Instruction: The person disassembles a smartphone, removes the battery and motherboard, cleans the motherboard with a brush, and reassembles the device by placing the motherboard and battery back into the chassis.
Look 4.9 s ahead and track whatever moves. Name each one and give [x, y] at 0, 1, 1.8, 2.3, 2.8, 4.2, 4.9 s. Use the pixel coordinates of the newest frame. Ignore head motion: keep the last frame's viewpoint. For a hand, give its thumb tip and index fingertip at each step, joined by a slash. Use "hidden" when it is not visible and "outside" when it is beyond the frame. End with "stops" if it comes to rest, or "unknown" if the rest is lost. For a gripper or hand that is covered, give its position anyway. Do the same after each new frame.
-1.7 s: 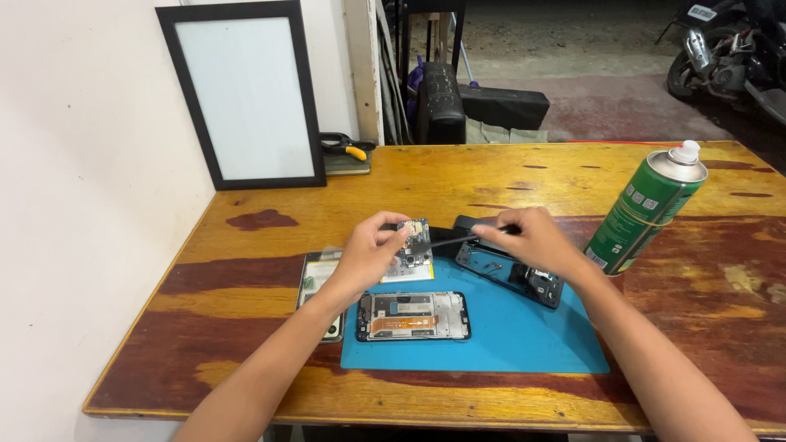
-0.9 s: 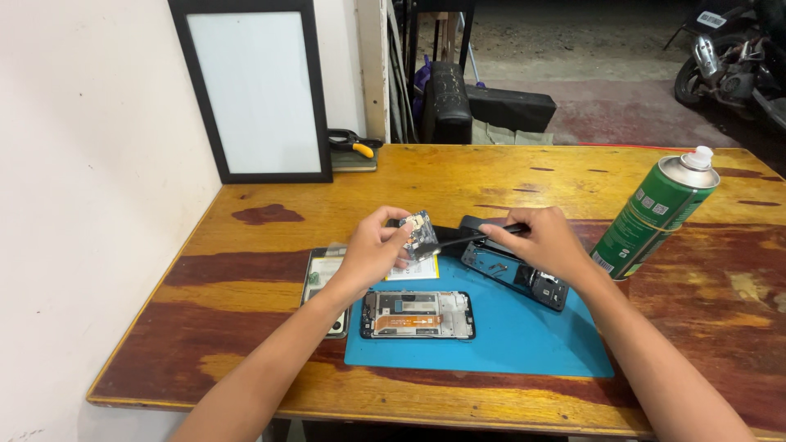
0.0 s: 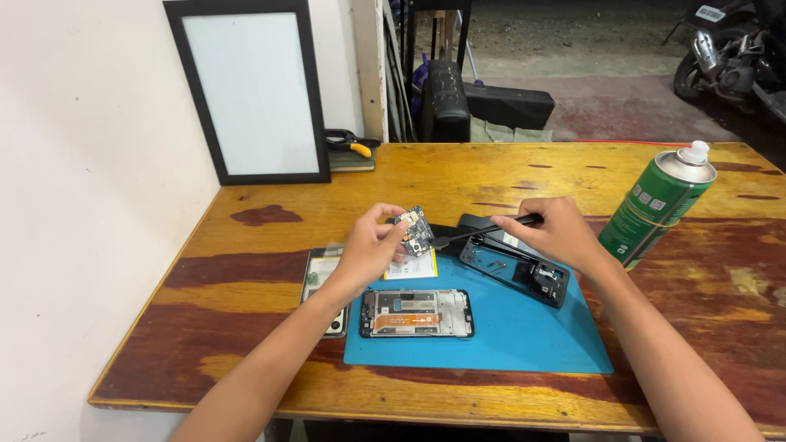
phone motherboard: [414, 232] [415, 247] [426, 238] [415, 240] [419, 229] [453, 244] [433, 239]
black cleaning brush: [486, 230] [482, 224] [475, 225] [485, 212] [486, 216] [492, 181] [477, 217]
left hand: [407, 223]/[406, 217] [410, 228]/[416, 228] [408, 225]/[412, 230] [411, 226]/[411, 227] [414, 224]/[418, 218] [447, 274]/[445, 255] [424, 237]/[426, 236]
right hand: [498, 224]/[523, 231] [495, 217]/[518, 229] [492, 220]/[520, 235] [500, 206]/[518, 226] [504, 209]/[528, 232] [465, 244]/[492, 234] [487, 220]/[510, 239]

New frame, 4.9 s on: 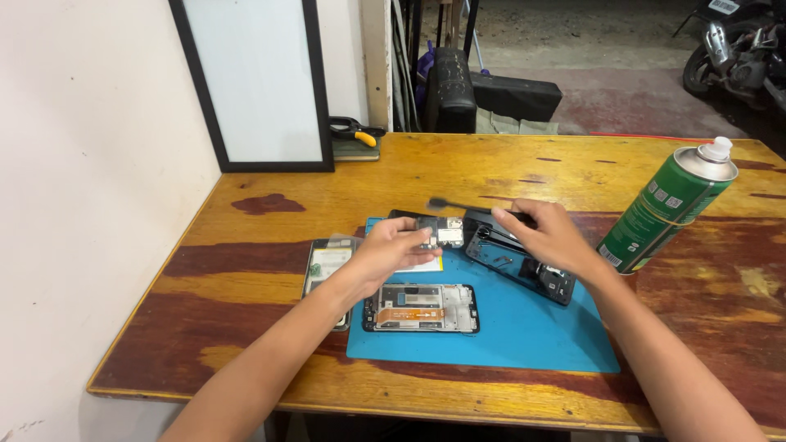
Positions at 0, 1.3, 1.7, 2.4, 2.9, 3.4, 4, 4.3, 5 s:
black cleaning brush: [485, 210] [489, 227] [484, 238] [496, 228] [494, 227] [486, 231] [483, 229] [491, 222] [484, 230]
left hand: [431, 230]/[432, 229] [415, 218]/[431, 228] [429, 225]/[447, 237] [421, 224]/[440, 234] [421, 222]/[440, 233] [417, 220]/[433, 229] [413, 216]/[430, 218] [421, 222]/[428, 219] [425, 227]/[432, 226]
right hand: [496, 214]/[518, 234] [501, 232]/[545, 244] [495, 241]/[536, 253] [511, 230]/[540, 245] [507, 230]/[545, 245] [500, 236]/[539, 250] [496, 228]/[528, 244] [502, 222]/[538, 234] [498, 231]/[530, 244]

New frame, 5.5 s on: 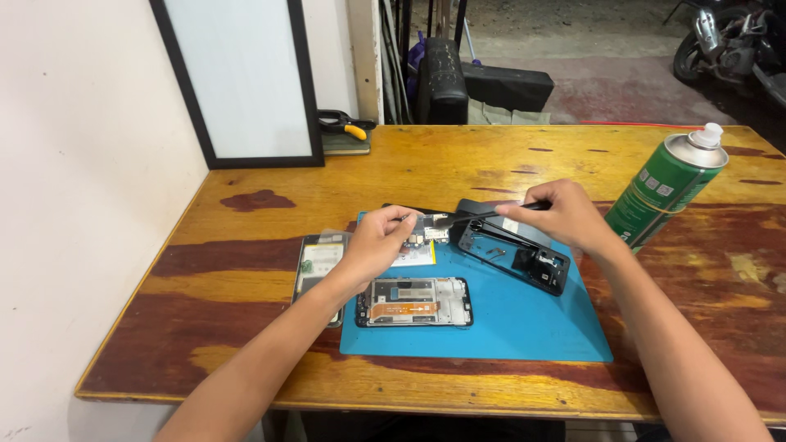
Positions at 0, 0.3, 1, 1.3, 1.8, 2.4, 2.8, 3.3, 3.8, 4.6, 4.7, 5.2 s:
black cleaning brush: [490, 214] [477, 221] [498, 201] [494, 199] [491, 207] [469, 213] [480, 202] [473, 202] [497, 184] [489, 204] [490, 210] [485, 214]
left hand: [415, 217]/[424, 219] [418, 219]/[426, 219] [421, 233]/[422, 215] [422, 230]/[424, 214] [428, 235]/[432, 220] [426, 236]/[432, 218] [428, 242]/[439, 221] [424, 240]/[439, 207] [412, 229]/[422, 215] [413, 232]/[420, 231] stops
right hand: [503, 212]/[530, 228] [488, 223]/[518, 235] [510, 201]/[544, 221] [510, 197]/[535, 219] [501, 206]/[532, 222] [483, 214]/[510, 233] [494, 201]/[526, 226] [489, 204]/[512, 228] [512, 185]/[544, 217] [504, 205]/[535, 226] [502, 208]/[535, 227] [500, 209]/[543, 229]

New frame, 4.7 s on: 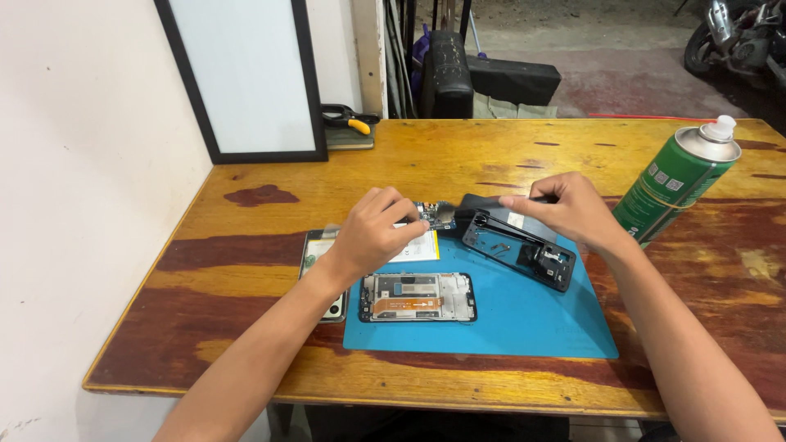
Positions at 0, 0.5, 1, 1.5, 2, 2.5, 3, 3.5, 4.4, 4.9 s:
black cleaning brush: [494, 205] [489, 210] [489, 210] [493, 204] [489, 212] [492, 210] [498, 213] [487, 217] stops
right hand: [506, 203]/[540, 223] [504, 205]/[548, 224] [503, 206]/[543, 227] [508, 203]/[538, 227] [501, 209]/[541, 231] [505, 206]/[540, 230] [508, 211]/[539, 234] [499, 216]/[540, 237] stops

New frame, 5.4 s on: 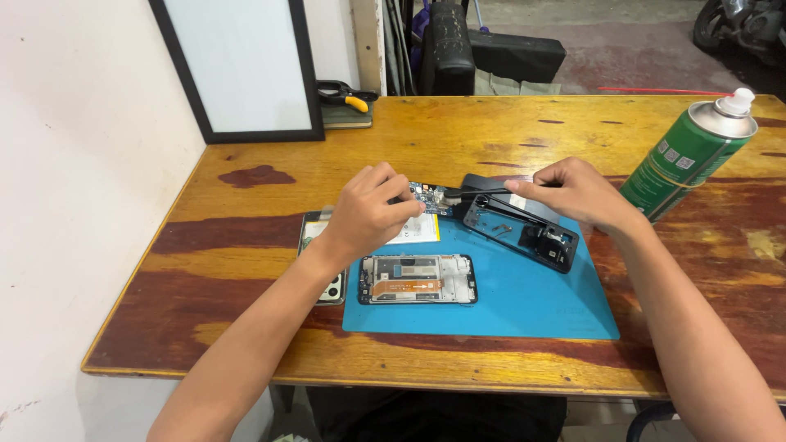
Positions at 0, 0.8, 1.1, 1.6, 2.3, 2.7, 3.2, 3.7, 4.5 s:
phone motherboard: [429, 199] [433, 200] [434, 201] [433, 198] [437, 200] [451, 209] [454, 208] [437, 201] [476, 218]
black cleaning brush: [499, 190] [488, 195] [483, 193] [493, 171] [499, 154] [485, 141] [480, 152] [482, 188] [477, 155]
left hand: [417, 206]/[414, 212] [415, 205]/[417, 214] [416, 208]/[418, 215] [417, 207]/[419, 211] [423, 207]/[424, 212] [431, 218]/[438, 198] [434, 200]/[442, 204] [418, 192]/[421, 196] [443, 228]/[444, 220]
right hand: [513, 188]/[552, 214] [498, 194]/[540, 217] [496, 194]/[536, 217] [508, 171]/[539, 193] [516, 154]/[544, 187] [469, 210]/[500, 207] [472, 210]/[494, 210] [493, 186]/[517, 196] [484, 204]/[504, 203]

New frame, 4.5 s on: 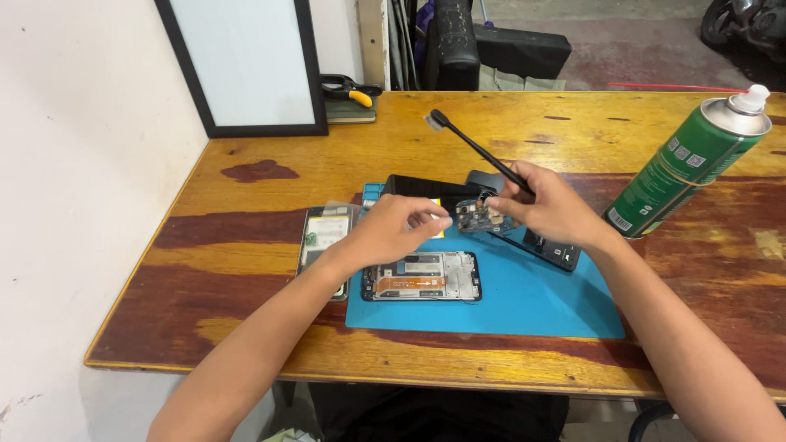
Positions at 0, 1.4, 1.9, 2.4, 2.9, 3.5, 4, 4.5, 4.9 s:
phone motherboard: [481, 216] [509, 212] [517, 208] stops
black cleaning brush: [483, 152] [509, 152] [505, 176] [505, 188] [504, 188] stops
white phone battery with yellow edges: [427, 221] [427, 221] [427, 221] [427, 221] [427, 221] [420, 220] [418, 221] [430, 239] [407, 203]
left hand: [448, 226]/[449, 218] [423, 236]/[410, 201] [406, 208]/[399, 181] [361, 205]/[335, 199] [390, 203]/[355, 190] [406, 244]/[402, 197] [406, 244]/[402, 201] [428, 250]/[412, 234] [401, 186]/[400, 189]
right hand: [489, 202]/[510, 201] [521, 196]/[544, 194] [517, 197]/[542, 201] [528, 203]/[545, 197] [526, 204]/[544, 192] [516, 207]/[521, 190] [513, 208]/[519, 193] stops

